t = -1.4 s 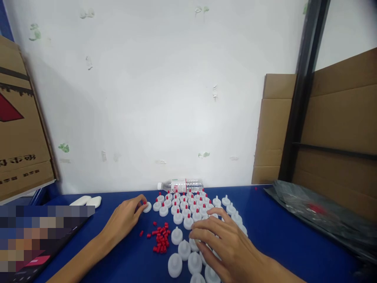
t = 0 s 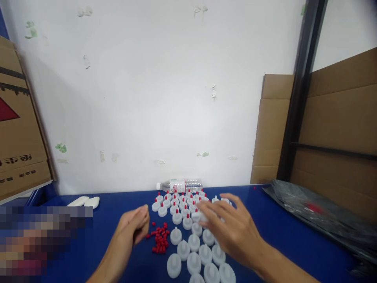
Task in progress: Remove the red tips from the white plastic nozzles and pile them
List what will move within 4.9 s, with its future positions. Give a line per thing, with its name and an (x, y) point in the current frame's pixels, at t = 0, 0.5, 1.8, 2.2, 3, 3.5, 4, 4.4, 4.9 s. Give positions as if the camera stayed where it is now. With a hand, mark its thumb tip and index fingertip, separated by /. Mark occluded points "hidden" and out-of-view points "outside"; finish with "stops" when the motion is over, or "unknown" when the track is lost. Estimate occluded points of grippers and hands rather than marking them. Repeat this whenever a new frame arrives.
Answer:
white plastic nozzle: (201, 215) (221, 195) (235, 206) stops
white plastic nozzle: (156, 206) (156, 206) (156, 206) (147, 209) (188, 277) (221, 194) (235, 193) (233, 197) (231, 200)
white plastic nozzle: (163, 211) (163, 211) (163, 211) (163, 211) (163, 211) (163, 211) (163, 211) (163, 211) (160, 219)
small red tip: (156, 200) (156, 200) (156, 200) (144, 205) hidden hidden hidden hidden hidden
small red tip: (162, 205) (162, 205) (162, 205) (162, 205) (162, 205) (162, 205) (162, 205) (162, 205) (158, 214)
left hand: (153, 206)/(144, 232) (152, 214)/(154, 222) (149, 206)/(156, 199) (148, 203)/(146, 207) (182, 267)/(173, 272) (155, 208)/(149, 230) (154, 217)/(155, 223) (157, 218)/(163, 202) (158, 215)/(159, 217)
right hand: (203, 220)/(196, 209) (219, 194)/(217, 193) (232, 191)/(236, 196) (228, 185)/(227, 188) (188, 266)/(187, 267) (219, 196)/(214, 193) (233, 191)/(233, 193) (233, 188)/(233, 195) (232, 182)/(230, 184)

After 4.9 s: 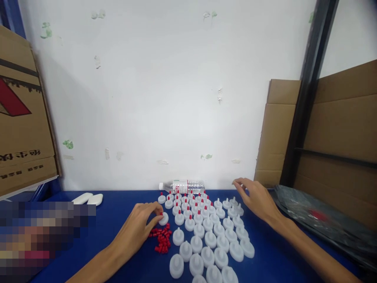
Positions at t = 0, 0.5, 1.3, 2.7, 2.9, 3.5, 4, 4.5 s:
white plastic nozzle: (163, 219) (192, 256) (242, 183) (240, 206) (238, 207) hidden hidden hidden
white plastic nozzle: (161, 200) (161, 200) (161, 200) (161, 200) (161, 203) (164, 206) (195, 256) (200, 255)
small red tip: (161, 214) (183, 254) hidden hidden hidden hidden hidden hidden
small red tip: (161, 193) (161, 193) (161, 193) (161, 193) (159, 198) (159, 206) (187, 255) hidden
left hand: (161, 215)/(162, 217) (185, 254)/(185, 258) (156, 202)/(153, 215) (159, 200)/(164, 194) (158, 199)/(163, 197) (163, 206)/(158, 211) (182, 256)/(187, 254) (176, 245)/(188, 242)
right hand: (235, 185)/(233, 187) (189, 266)/(188, 249) (240, 184)/(240, 181) (241, 195)/(245, 202) (239, 196)/(241, 202) (215, 208)/(209, 195) (191, 274)/(185, 245) (191, 268)/(190, 249)

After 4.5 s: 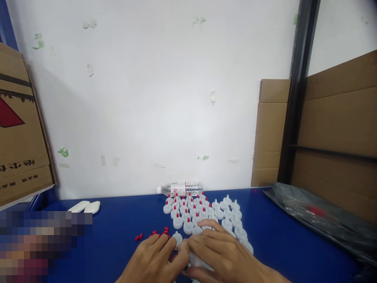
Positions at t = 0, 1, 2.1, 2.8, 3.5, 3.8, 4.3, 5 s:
white plastic nozzle: (196, 259) (239, 191) hidden hidden hidden hidden hidden hidden
white plastic nozzle: (167, 208) (167, 208) (169, 207) (208, 218) (208, 214) (206, 213) (234, 175) (248, 199)
small red tip: (167, 202) (167, 202) (167, 201) (182, 203) (205, 206) hidden hidden hidden
left hand: (172, 250)/(185, 246) (160, 222)/(159, 228) (169, 203)/(167, 203) (194, 217)/(202, 214) (205, 210)/(194, 225) (205, 214)/(187, 219) (177, 197)/(165, 212) (167, 196)/(168, 193)
right hand: (187, 273)/(187, 253) (237, 189)/(238, 191) (231, 184)/(232, 194) (205, 224)/(200, 209) (205, 217)/(200, 204) (207, 214)/(202, 204) (235, 177)/(233, 170) (245, 194)/(248, 193)

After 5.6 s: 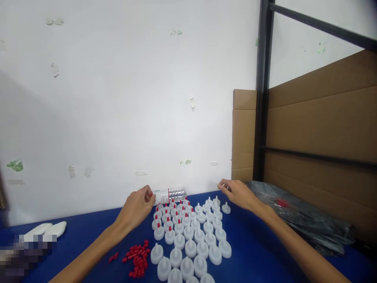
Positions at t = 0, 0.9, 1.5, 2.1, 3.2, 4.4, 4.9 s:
white plastic nozzle: (157, 198) (218, 186) (227, 199) hidden hidden hidden hidden
white plastic nozzle: (159, 233) (159, 233) (159, 233) (162, 225) (220, 195) hidden hidden
white plastic nozzle: (170, 237) (170, 237) (170, 237) (170, 237) (170, 237) (165, 241) (177, 248)
small red tip: (170, 229) (170, 229) (170, 229) (170, 229) (170, 229) (162, 234) (168, 240)
left hand: (155, 195)/(153, 202) (144, 211)/(141, 223) (150, 223)/(153, 225) (158, 225)/(160, 228) (149, 227)/(153, 233) (163, 234)/(164, 239) (170, 245)/(172, 245)
right hand: (219, 187)/(218, 189) (218, 187)/(216, 185) (221, 196)/(227, 199) (211, 189)/(207, 183) (216, 195)/(221, 196) (198, 208)/(200, 213) (175, 256)/(170, 242)

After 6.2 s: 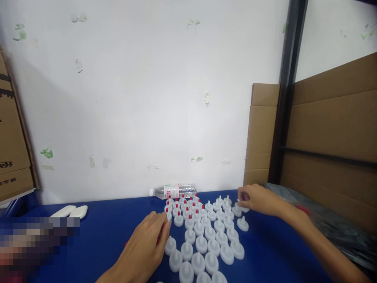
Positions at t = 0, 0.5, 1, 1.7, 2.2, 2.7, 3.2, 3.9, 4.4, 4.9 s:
white plastic nozzle: (189, 223) (189, 223) (189, 223) (187, 246) (218, 199) (237, 211) hidden hidden hidden hidden
white plastic nozzle: hidden hidden hidden hidden hidden hidden (205, 212) (186, 243) (200, 206) hidden
small red tip: (190, 217) (190, 217) (189, 217) (178, 243) hidden hidden hidden hidden hidden hidden
left hand: (170, 222)/(166, 238) (164, 225)/(170, 226) (163, 230)/(167, 233) (183, 238)/(180, 240) (167, 221)/(166, 232) (164, 222)/(169, 223) (168, 226)/(169, 229) (178, 239)/(178, 246) (162, 214)/(161, 226) (162, 223)/(169, 221)
right hand: (240, 202)/(243, 203) (226, 193)/(227, 197) (196, 233)/(186, 224) (183, 257)/(191, 256) (213, 201)/(211, 201) (238, 206)/(229, 203) (208, 213)/(200, 214) (186, 248)/(189, 257) (207, 209)/(199, 204) (206, 211)/(199, 215)

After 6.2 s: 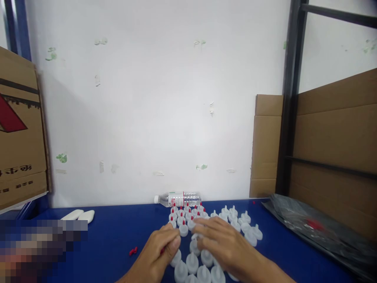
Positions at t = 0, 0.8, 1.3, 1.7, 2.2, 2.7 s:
white plastic nozzle: hidden hidden (197, 207) (181, 230) (198, 211) (209, 210)
small red tip: hidden hidden (190, 207) (172, 230) hidden hidden
left hand: (179, 236)/(171, 257) (170, 229)/(173, 237) (168, 221)/(171, 222) (173, 231)/(172, 239) (165, 219)/(163, 234) (164, 221)/(167, 228)
right hand: (203, 242)/(197, 249) (208, 215)/(206, 224) (188, 212)/(194, 211) (175, 250)/(187, 235) (195, 204)/(193, 208) (211, 207)/(203, 206)

